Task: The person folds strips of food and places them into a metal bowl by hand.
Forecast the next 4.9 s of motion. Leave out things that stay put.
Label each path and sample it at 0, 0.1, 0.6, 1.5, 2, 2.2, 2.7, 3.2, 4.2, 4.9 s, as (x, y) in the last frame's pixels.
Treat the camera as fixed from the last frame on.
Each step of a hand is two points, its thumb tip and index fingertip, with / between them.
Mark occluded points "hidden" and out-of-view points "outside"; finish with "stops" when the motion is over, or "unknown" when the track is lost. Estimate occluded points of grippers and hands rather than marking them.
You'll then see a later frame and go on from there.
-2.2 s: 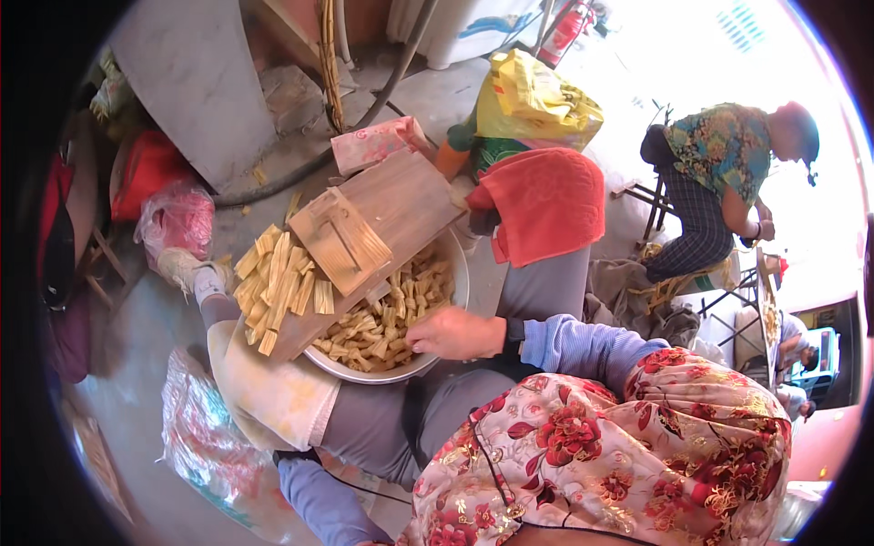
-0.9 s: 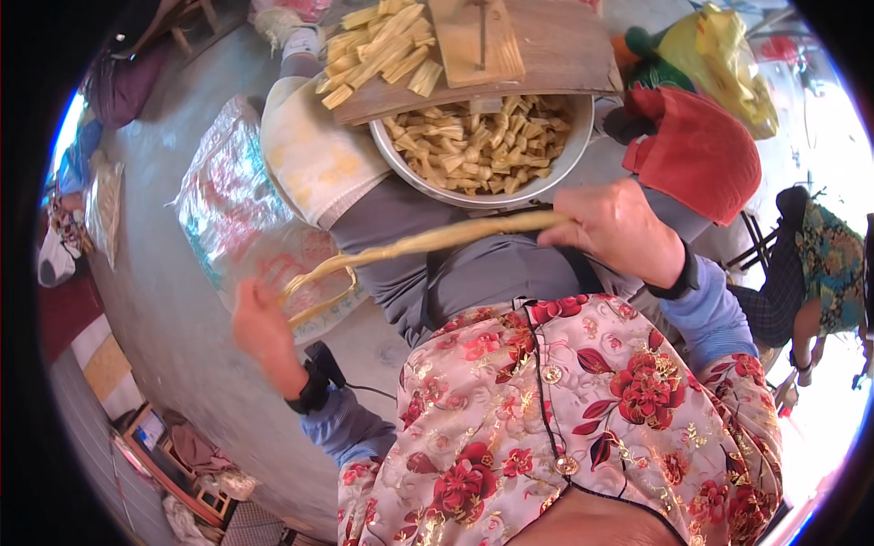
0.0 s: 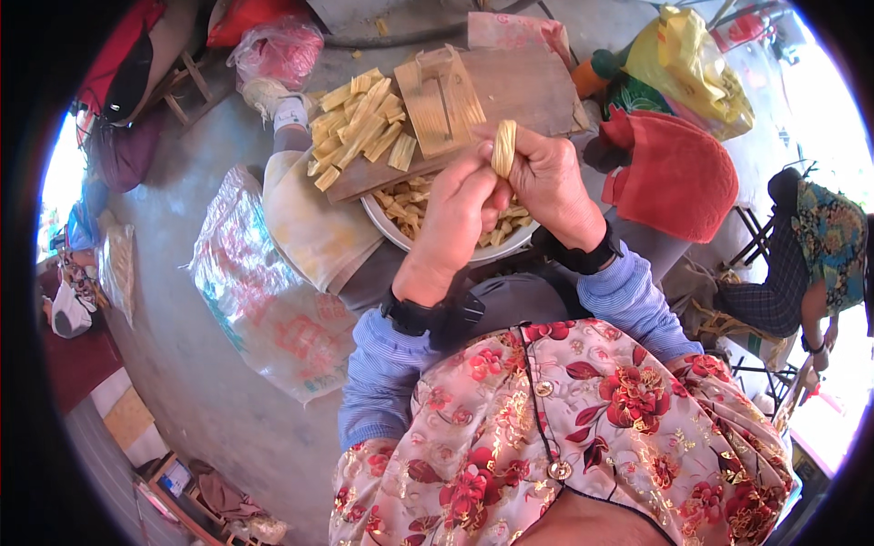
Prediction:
long yellow tofu skin strip: (503, 153) (508, 153) (507, 177) (475, 190) (437, 119) (423, 121) (461, 188) (502, 149) (471, 188) (440, 119)
left hand: (492, 164)/(509, 161) (507, 180)/(518, 167) (505, 190)/(508, 155) (468, 196)/(459, 203) (411, 124)/(414, 129) (406, 124)/(401, 125) (452, 156)/(450, 167) (493, 167)/(501, 163) (462, 201)/(458, 204) (419, 121)/(415, 123)
right hand: (487, 153)/(474, 143) (504, 151)/(489, 130) (506, 166)/(485, 172) (490, 201)/(472, 166) (480, 111)/(473, 110) (479, 109)/(477, 106) (489, 188)/(485, 192) (504, 144)/(503, 143) (520, 136)/(515, 116) (477, 112)/(470, 103)

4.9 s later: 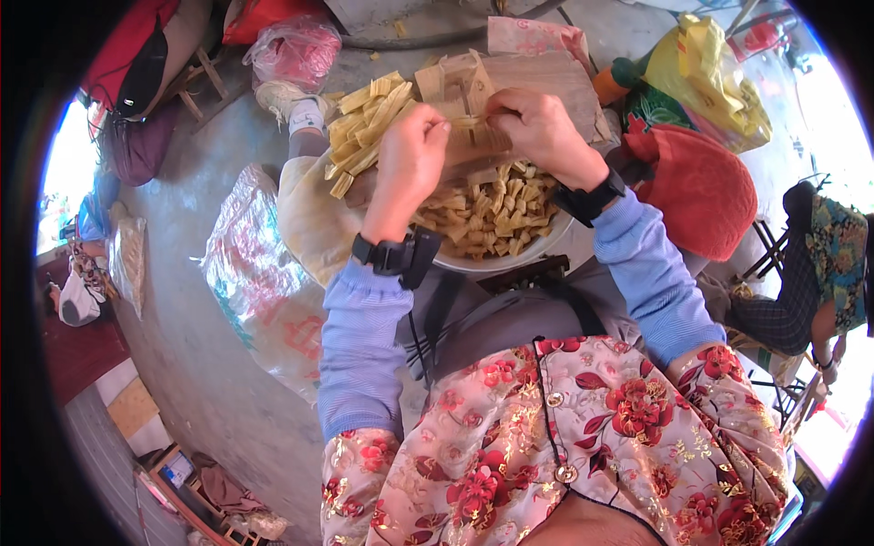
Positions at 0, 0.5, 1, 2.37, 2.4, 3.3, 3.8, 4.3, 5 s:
long yellow tofu skin strip: (462, 123) (500, 174) (512, 165) (535, 168) (534, 162) (491, 155) (468, 119) (432, 124) (551, 235)
left hand: (440, 124)/(436, 127) (490, 178)/(489, 185) (512, 139)/(503, 143) (540, 180)/(537, 161) (536, 174)/(530, 159) (473, 158)/(469, 162) (447, 123)/(448, 126) (432, 128)/(421, 133) (525, 159)/(540, 155)
right hand: (499, 118)/(492, 108) (511, 152)/(510, 148) (522, 143)/(515, 147) (526, 173)/(517, 167) (526, 171)/(519, 165) (521, 144)/(513, 140) (507, 110)/(498, 113) (511, 124)/(507, 115) (559, 268)/(525, 270)

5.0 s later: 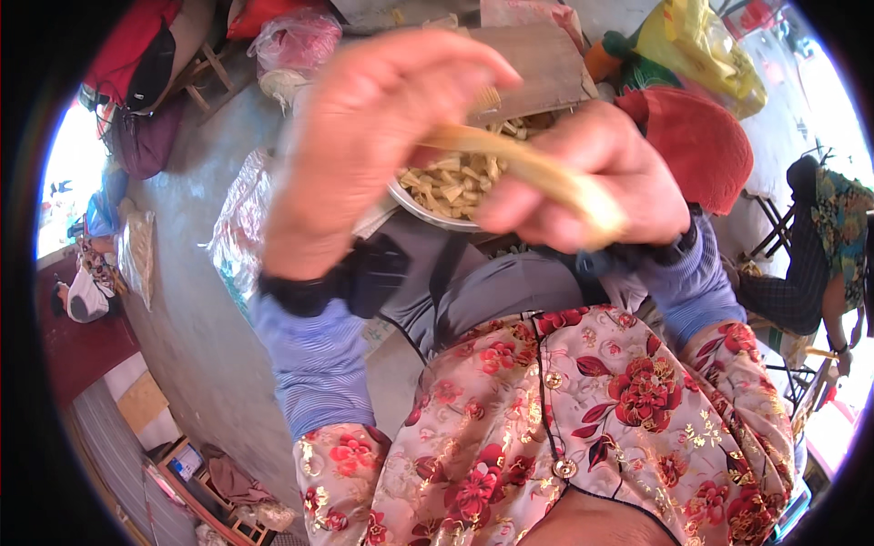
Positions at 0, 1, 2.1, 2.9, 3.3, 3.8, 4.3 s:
long yellow tofu skin strip: (512, 153) (501, 136) (454, 111) (482, 135) (532, 50) (508, 127) (503, 116)
left hand: (476, 83)/(497, 86) (504, 145)/(496, 128) (437, 120)/(442, 125) (466, 143)/(474, 156) (460, 47)/(483, 40) (502, 144)/(501, 136) (507, 127)/(500, 119)
right hand: (522, 182)/(489, 191) (499, 138)/(488, 135) (497, 98)/(490, 100) (472, 101)/(476, 103) (529, 98)/(484, 109) (509, 120)/(512, 131) (506, 132)/(501, 123)

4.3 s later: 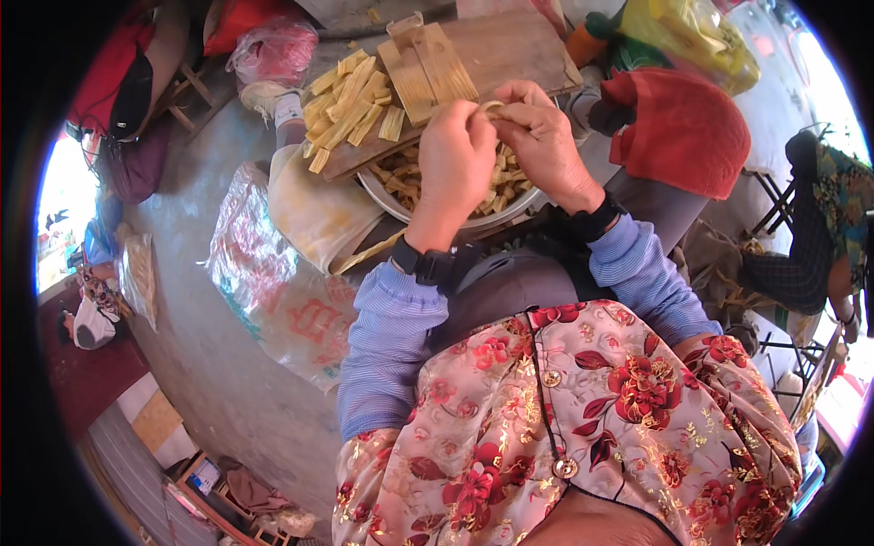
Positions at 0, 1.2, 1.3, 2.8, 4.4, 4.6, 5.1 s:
long yellow tofu skin strip: (488, 109) (427, 95) (425, 94) (490, 123) (412, 87) (446, 115) (486, 85)
left hand: (492, 121)/(485, 113) (403, 94)/(405, 97) (404, 94)/(404, 97) (474, 134)/(479, 126) (407, 92)/(404, 92) (437, 118)/(438, 122) (442, 18)/(466, 28)
right hand: (492, 126)/(486, 116) (462, 74)/(464, 73) (461, 75)/(463, 73) (486, 119)/(486, 137) (466, 77)/(460, 72) (460, 94)/(457, 86) (504, 120)/(459, 131)

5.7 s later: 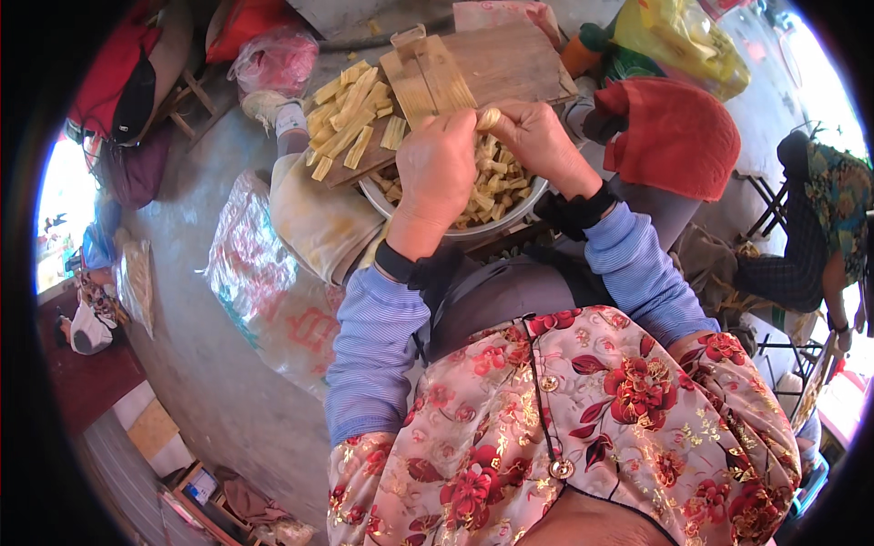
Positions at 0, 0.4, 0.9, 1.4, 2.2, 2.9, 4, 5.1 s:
long yellow tofu skin strip: (486, 120) (495, 126) (472, 152) (456, 116) (474, 129) (484, 87) (463, 157) (442, 126)
left hand: (476, 129)/(477, 120) (504, 137)/(495, 125) (464, 176)/(465, 184) (437, 129)/(433, 131) (467, 123)/(472, 135) (490, 113)/(496, 114) (457, 170)/(451, 174) (435, 122)/(439, 125)
right hand: (489, 117)/(490, 124) (492, 132)/(480, 131) (501, 105)/(500, 83) (489, 105)/(479, 105) (456, 89)/(455, 88) (493, 87)/(493, 88) (506, 99)/(498, 80) (447, 104)/(445, 97)

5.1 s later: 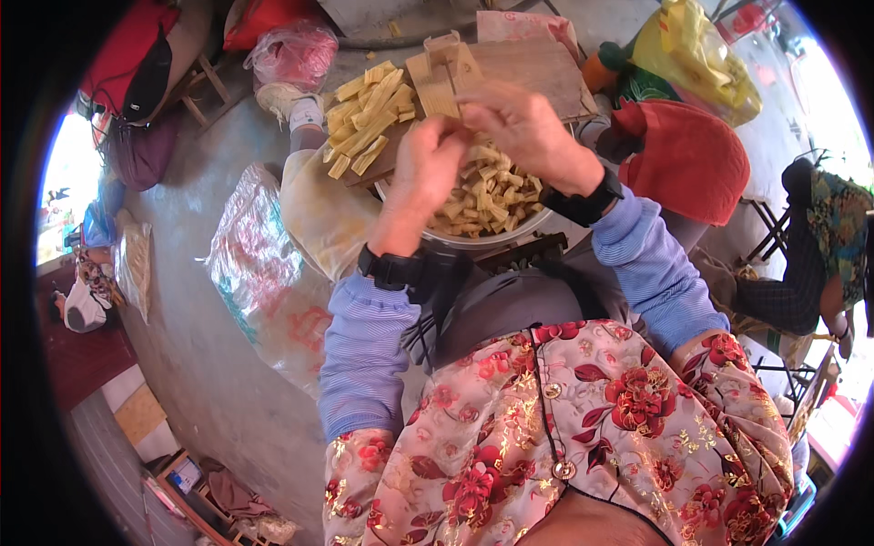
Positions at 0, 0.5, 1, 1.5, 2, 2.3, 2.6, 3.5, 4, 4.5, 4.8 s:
long yellow tofu skin strip: (466, 134) (512, 124) (504, 151) (506, 140) (494, 167) (485, 154) (486, 164) (453, 129) (470, 156) (495, 129) (503, 113)
left hand: (458, 129)/(462, 133) (496, 127)/(506, 135) (485, 161)/(498, 138) (505, 150)/(496, 134) (489, 191)/(493, 195) (462, 174)/(464, 163) (468, 182)/(470, 173) (432, 119)/(428, 121) (460, 129)/(466, 140) (502, 151)/(508, 153) (482, 131)/(490, 111)
right hand: (474, 113)/(471, 105) (497, 117)/(487, 128) (501, 151)/(507, 169) (506, 152)/(502, 153) (531, 109)/(524, 100) (506, 151)/(494, 116) (516, 158)/(510, 143) (495, 110)/(491, 105) (494, 158)/(491, 164) (510, 130)/(502, 118) (502, 120)/(488, 127)

